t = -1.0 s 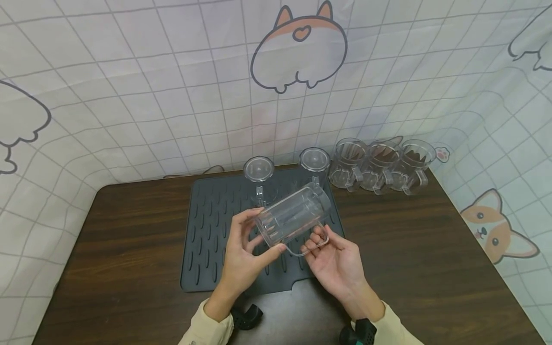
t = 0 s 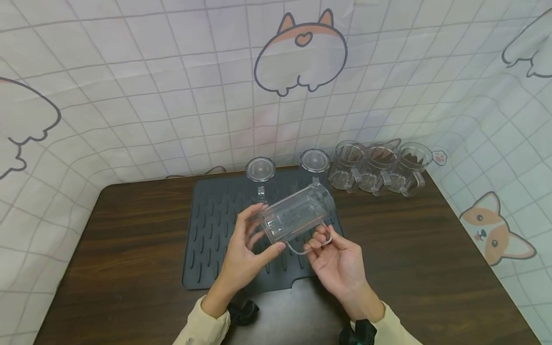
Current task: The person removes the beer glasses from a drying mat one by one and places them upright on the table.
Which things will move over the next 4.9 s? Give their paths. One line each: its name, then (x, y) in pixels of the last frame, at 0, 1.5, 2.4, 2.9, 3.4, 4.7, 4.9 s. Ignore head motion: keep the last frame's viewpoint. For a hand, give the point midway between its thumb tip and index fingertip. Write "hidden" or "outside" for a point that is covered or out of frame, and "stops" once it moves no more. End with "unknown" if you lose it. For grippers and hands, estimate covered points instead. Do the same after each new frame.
clear beer mug with handle: (298, 216) (348, 198) (392, 196) (419, 199) (429, 203) (434, 207) (432, 207)
left hand: (272, 222) (216, 240) (203, 250) (204, 253) unknown
right hand: (326, 225) (377, 213) (415, 214) (432, 217) (440, 218) stops

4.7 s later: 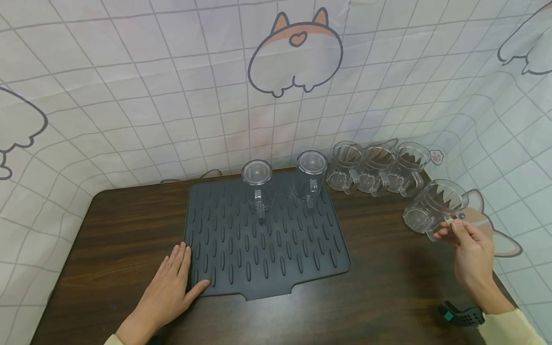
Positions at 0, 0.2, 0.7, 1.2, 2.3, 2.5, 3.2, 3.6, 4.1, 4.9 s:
right hand: (440, 219) (439, 219) (438, 218) (438, 215) (475, 201) (479, 197) (424, 202) (385, 205) (346, 206) (298, 201)

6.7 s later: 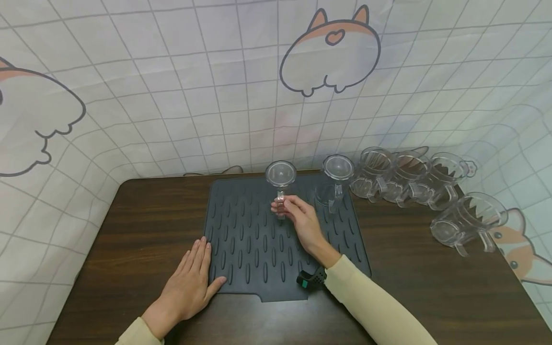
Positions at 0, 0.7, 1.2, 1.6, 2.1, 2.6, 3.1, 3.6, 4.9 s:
clear beer mug with handle: (280, 188) (280, 187) (283, 187) (285, 187) (289, 188) (291, 187) (298, 185) (303, 186) (315, 208)
right hand: (279, 199) (275, 205) (278, 207) (280, 208) (284, 211) (290, 210) (298, 210) (312, 211) (330, 239)

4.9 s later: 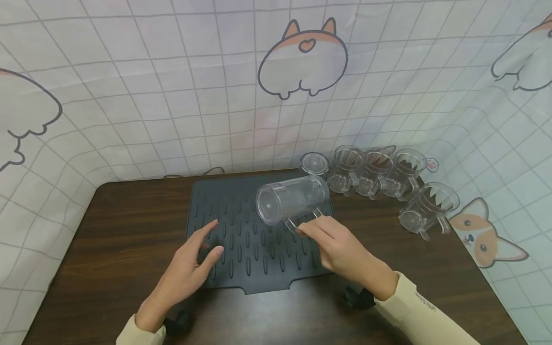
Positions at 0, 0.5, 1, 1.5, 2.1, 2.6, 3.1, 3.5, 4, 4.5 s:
clear beer mug with handle: (292, 199) (292, 207) (288, 216) (287, 220) (286, 221) (283, 221) stops
left hand: (221, 232) (231, 228) (247, 227) (259, 227) stops
right hand: (307, 227) (301, 237) (292, 246) (290, 251) (288, 253) (288, 254) (288, 253) (294, 250) (324, 222) (331, 216)

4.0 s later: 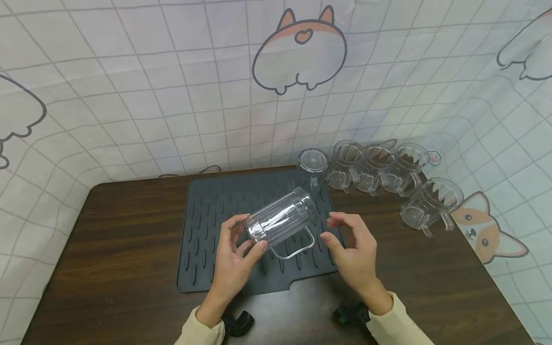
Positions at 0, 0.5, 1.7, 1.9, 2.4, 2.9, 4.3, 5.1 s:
clear beer mug with handle: (280, 218) (281, 217) (291, 216) (292, 215) (292, 217) (293, 218) (318, 204) (352, 201)
left hand: (257, 226) (257, 226) (267, 223) (267, 223) (267, 223) (267, 221) (239, 229) (222, 240)
right hand: (324, 222) (330, 215) (316, 226) (317, 227) (317, 228) (317, 233) (345, 222) (373, 222)

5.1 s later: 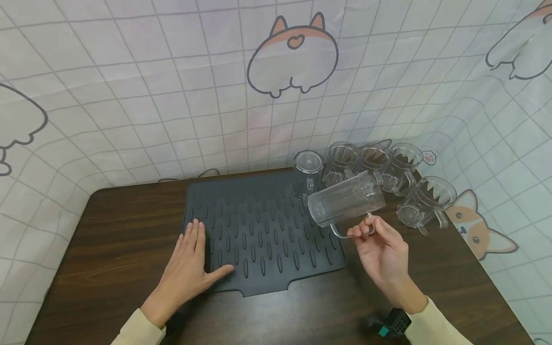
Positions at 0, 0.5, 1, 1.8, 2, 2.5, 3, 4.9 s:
clear beer mug with handle: (346, 199) (366, 201) (378, 204) (388, 208) (390, 207) (390, 207) stops
right hand: (367, 219) (382, 221) (389, 224) (397, 224) (397, 222) (395, 218) (393, 217) (421, 212)

